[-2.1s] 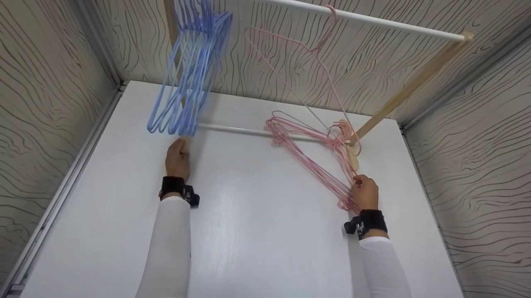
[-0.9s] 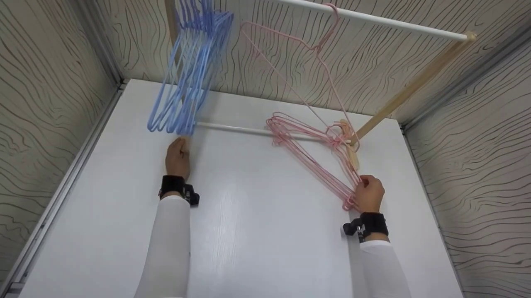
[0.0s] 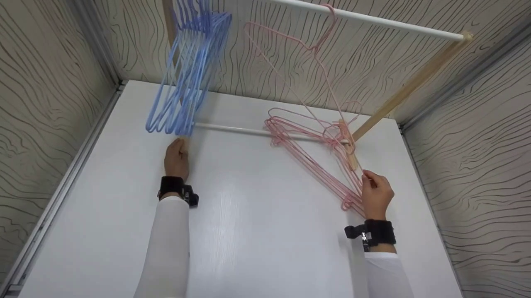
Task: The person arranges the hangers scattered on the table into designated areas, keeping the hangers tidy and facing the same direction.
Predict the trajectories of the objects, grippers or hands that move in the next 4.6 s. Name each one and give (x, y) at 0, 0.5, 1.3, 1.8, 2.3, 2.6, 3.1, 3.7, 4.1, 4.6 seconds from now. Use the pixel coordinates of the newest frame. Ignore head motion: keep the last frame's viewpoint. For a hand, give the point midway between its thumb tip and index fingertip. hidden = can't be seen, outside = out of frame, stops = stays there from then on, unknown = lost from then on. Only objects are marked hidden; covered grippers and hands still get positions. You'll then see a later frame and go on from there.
pink wire hanger: (327, 149) (329, 147) (336, 128) (338, 111) (340, 95) (336, 85) (327, 76) (311, 77) (307, 77) (305, 78)
right hand: (370, 180) (371, 179) (377, 166) (378, 155) (379, 144) (379, 135) (372, 124) (359, 121) (355, 122) (350, 129)

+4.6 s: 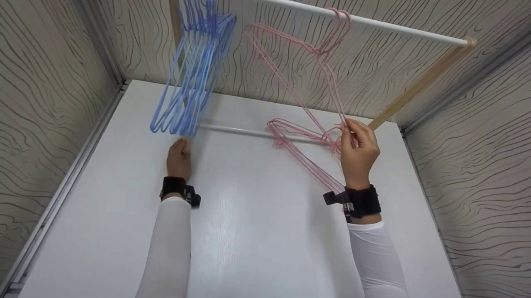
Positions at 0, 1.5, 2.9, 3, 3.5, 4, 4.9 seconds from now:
right hand: (352, 132) (360, 174) (359, 189) stops

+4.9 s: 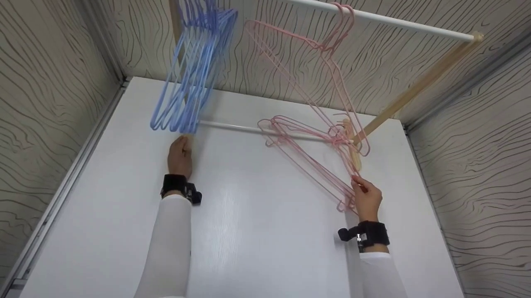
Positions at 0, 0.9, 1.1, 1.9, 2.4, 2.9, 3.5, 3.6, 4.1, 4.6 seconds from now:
pink wire hanger: (319, 155) (321, 141) (322, 138) (332, 118) (338, 103) (345, 88) (341, 75) (340, 73) (324, 76) (317, 75)
right hand: (359, 186) (362, 175) (363, 172) (372, 156) (378, 145) (381, 135) (379, 122) (379, 121) (372, 121) (363, 121)

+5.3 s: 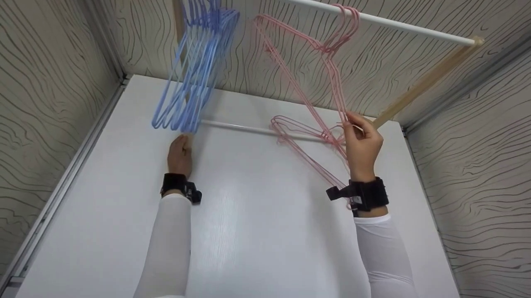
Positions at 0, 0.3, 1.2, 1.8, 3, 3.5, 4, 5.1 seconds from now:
right hand: (353, 125) (351, 127) (363, 145) (370, 158) (362, 182) (361, 185) (357, 190) (355, 189)

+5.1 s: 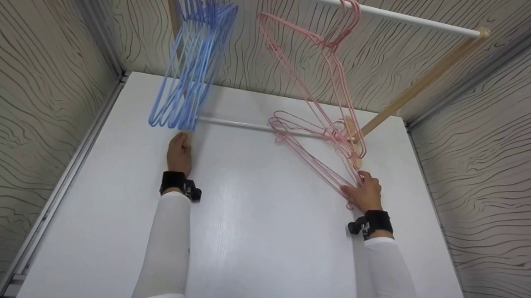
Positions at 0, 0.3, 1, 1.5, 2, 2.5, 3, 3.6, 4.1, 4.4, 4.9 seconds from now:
pink wire hanger: (321, 151) (321, 153) (320, 159) (321, 158) (322, 159) (320, 156) (319, 154) (324, 140) (334, 130) (340, 124) (345, 113)
right hand: (357, 186) (354, 189) (358, 188) (360, 187) (366, 184) (364, 182) (360, 179) (367, 172) (371, 163) (374, 158) (380, 149)

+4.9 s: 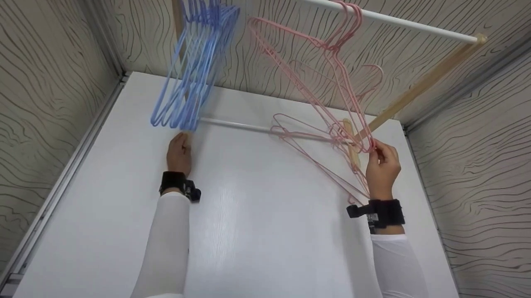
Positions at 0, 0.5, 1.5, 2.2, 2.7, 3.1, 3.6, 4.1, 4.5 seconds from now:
pink wire hanger: (344, 115) (351, 99) (349, 72) (329, 75) (321, 75) (318, 76) (318, 76) (323, 77) (324, 77)
right hand: (379, 151) (387, 140) (389, 114) (377, 109) (368, 109) (364, 111) (360, 113) (360, 121) (363, 128)

